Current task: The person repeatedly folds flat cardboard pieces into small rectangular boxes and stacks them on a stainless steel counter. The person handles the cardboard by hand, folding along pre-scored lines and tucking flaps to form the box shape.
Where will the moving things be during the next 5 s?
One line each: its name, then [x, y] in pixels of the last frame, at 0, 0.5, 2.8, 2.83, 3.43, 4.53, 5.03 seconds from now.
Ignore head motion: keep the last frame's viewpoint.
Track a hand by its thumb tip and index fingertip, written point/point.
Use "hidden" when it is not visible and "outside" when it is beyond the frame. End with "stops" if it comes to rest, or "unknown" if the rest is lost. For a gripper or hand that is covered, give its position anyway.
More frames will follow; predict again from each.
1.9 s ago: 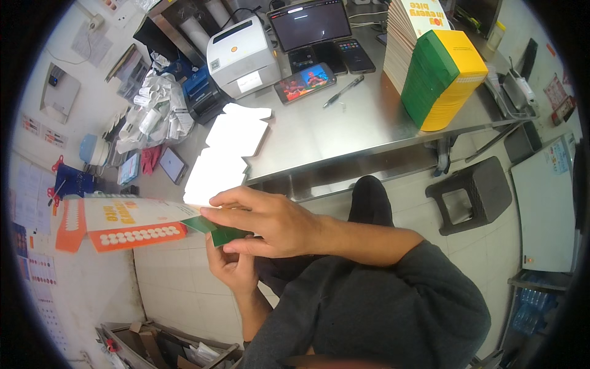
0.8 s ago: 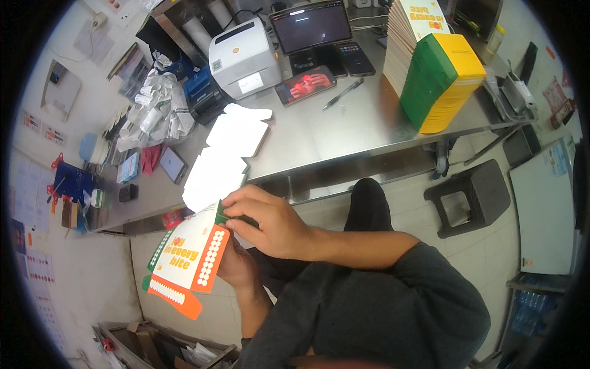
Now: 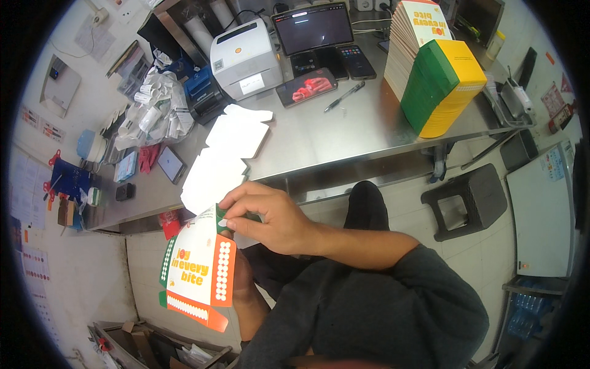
printed cardboard food box blank: [203, 249] [198, 250] [295, 239] [296, 237] [289, 227] [248, 226] [274, 216]
left hand: [226, 236]/[220, 223] [225, 240]/[215, 226] [280, 219]/[280, 217] [283, 217]/[282, 215] [284, 214]/[282, 210] [266, 235]/[264, 223] [287, 245]/[283, 233]
right hand: [233, 225]/[232, 224] [234, 231]/[234, 228] [297, 214]/[294, 206] [299, 212]/[297, 205] [298, 213]/[297, 209] [281, 245]/[281, 237] [290, 242]/[297, 221]

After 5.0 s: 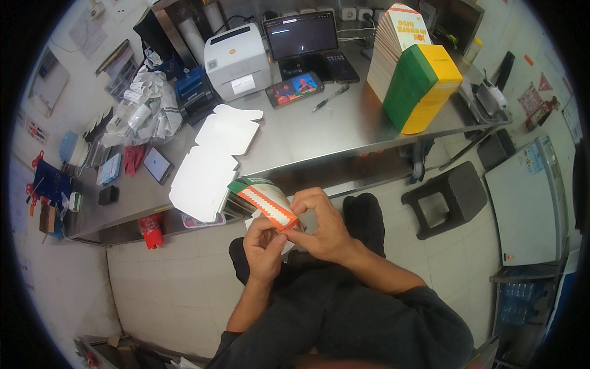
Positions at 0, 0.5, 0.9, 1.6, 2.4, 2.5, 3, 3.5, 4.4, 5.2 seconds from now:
printed cardboard food box blank: [269, 208] [320, 186] [281, 182] [230, 192] [214, 215] [212, 212] [213, 214] [215, 228] [213, 223] [213, 219]
left hand: [282, 237]/[278, 225] [304, 251]/[311, 250] [268, 235]/[274, 230] [264, 217]/[262, 218] [256, 220]/[260, 220] [258, 220]/[261, 220] [264, 225]/[265, 222] [262, 230]/[259, 222] [257, 230]/[252, 217] [257, 230]/[253, 216]
right hand: [286, 234]/[293, 210] [373, 170]/[353, 168] [309, 205]/[305, 205] [281, 205]/[278, 200] [272, 221]/[271, 215] [272, 222]/[272, 217] [275, 221]/[273, 219] [274, 230]/[272, 224] stops

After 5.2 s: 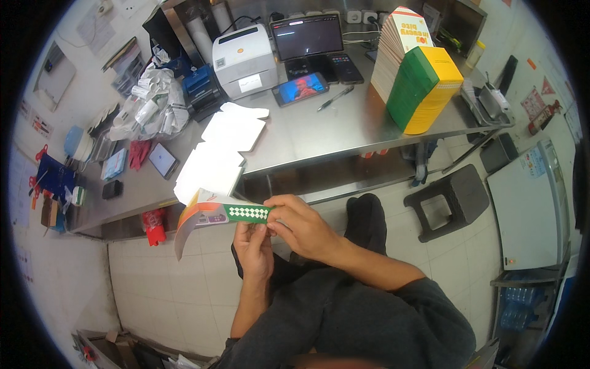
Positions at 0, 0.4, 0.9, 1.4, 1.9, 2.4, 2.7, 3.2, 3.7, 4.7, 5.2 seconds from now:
printed cardboard food box blank: [218, 212] [222, 217] [219, 219] [234, 228] [264, 211] [296, 217] [292, 226] [275, 218] [293, 242] [289, 241] [292, 246]
left hand: [261, 225]/[258, 211] [267, 223]/[262, 218] [266, 224]/[262, 219] [273, 234]/[270, 223] [287, 240]/[282, 227] [295, 255]/[298, 249] [299, 258]/[294, 246] [294, 227]/[290, 222] [291, 231]/[293, 232] [288, 230]/[286, 224] [297, 234]/[291, 222]
right hand: [274, 226]/[273, 218] [278, 224]/[276, 217] [277, 224]/[274, 219] [283, 236]/[282, 227] [292, 243]/[288, 211] [320, 206]/[318, 201] [317, 211]/[313, 211] [305, 216]/[304, 212] [300, 230]/[300, 227] [296, 233]/[295, 223] [291, 229]/[286, 213]

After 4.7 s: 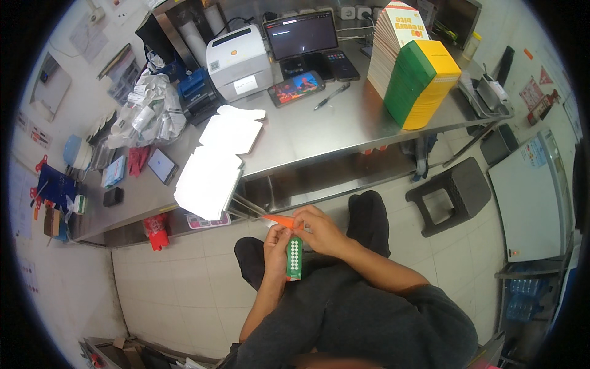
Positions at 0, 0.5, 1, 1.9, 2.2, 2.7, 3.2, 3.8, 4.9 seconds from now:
printed cardboard food box blank: [291, 242] [294, 246] [287, 242] [288, 236] [271, 218] [278, 215] [325, 224] [290, 243] [294, 241]
left hand: [289, 230]/[287, 225] [299, 235]/[293, 222] [277, 220]/[277, 217] [283, 223]/[282, 223] [277, 224]/[275, 219] [287, 229]/[282, 224] [303, 257]/[306, 255] [252, 207]/[271, 201] [280, 220]/[279, 213]
right hand: [297, 233]/[296, 223] [293, 230]/[286, 214] [293, 226]/[290, 216] [292, 222]/[290, 219] [290, 225]/[288, 221] [293, 227]/[294, 216] [331, 199]/[331, 190] [298, 200]/[282, 207] [295, 219]/[298, 224]

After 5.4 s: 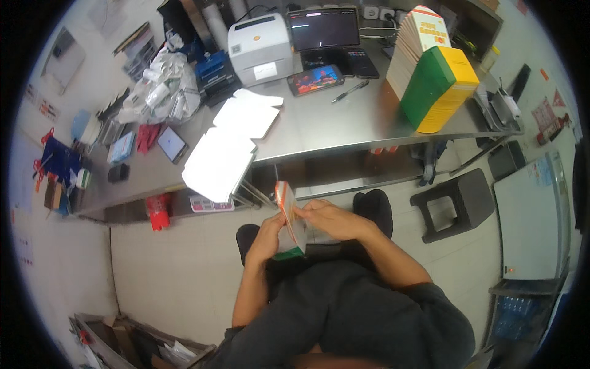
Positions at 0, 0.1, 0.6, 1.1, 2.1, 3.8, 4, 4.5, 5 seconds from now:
printed cardboard food box blank: [290, 221] [288, 213] [305, 194] [307, 198] [421, 56] [434, 53] [434, 53] [443, 55] [443, 56]
left hand: [290, 217]/[298, 214] [292, 220]/[299, 218] [304, 219]/[293, 197] [303, 213]/[290, 194] [296, 217]/[291, 197] [299, 220]/[299, 205] [299, 219]/[299, 202] [241, 187]/[220, 159] [239, 185]/[223, 158]
right hand: [303, 220]/[296, 211] [305, 223]/[295, 206] [320, 207]/[314, 192] [322, 201]/[317, 179] [436, 51]/[438, 56] [429, 70]/[449, 51] [428, 68]/[449, 41] [339, 178]/[343, 167] [411, 103]/[470, 97]

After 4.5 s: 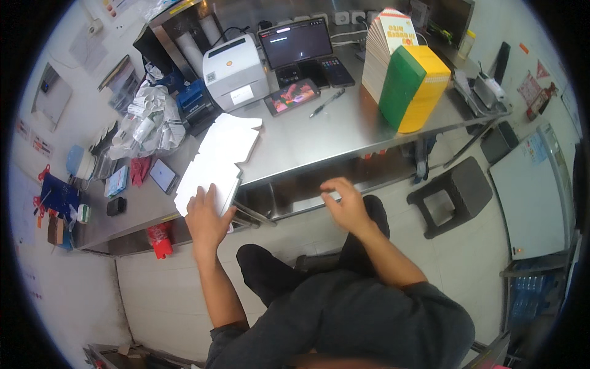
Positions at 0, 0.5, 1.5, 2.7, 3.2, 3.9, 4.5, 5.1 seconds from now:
printed cardboard food box blank: [413, 51] [412, 52] [437, 45] stops
stack of folded green and yellow boxes: [404, 76] [404, 75] [424, 69] stops
printed cardboard food box blank: [217, 164] [219, 163] [218, 160] [191, 217] [209, 193] [201, 225] [214, 204] [212, 235]
left hand: [233, 210]/[209, 186] [231, 209]/[212, 184] [209, 204]/[205, 196] [248, 229]/[247, 226] [253, 233]/[253, 228] [258, 236]/[247, 218] [265, 238]/[247, 220] [230, 248]/[224, 222]
right hand: [326, 191]/[328, 179] [389, 104]/[448, 88] [404, 139]/[416, 131] [263, 230]/[258, 217] [270, 228]/[267, 225] [270, 237]/[264, 232] [275, 242]/[264, 218] [268, 246]/[254, 235]

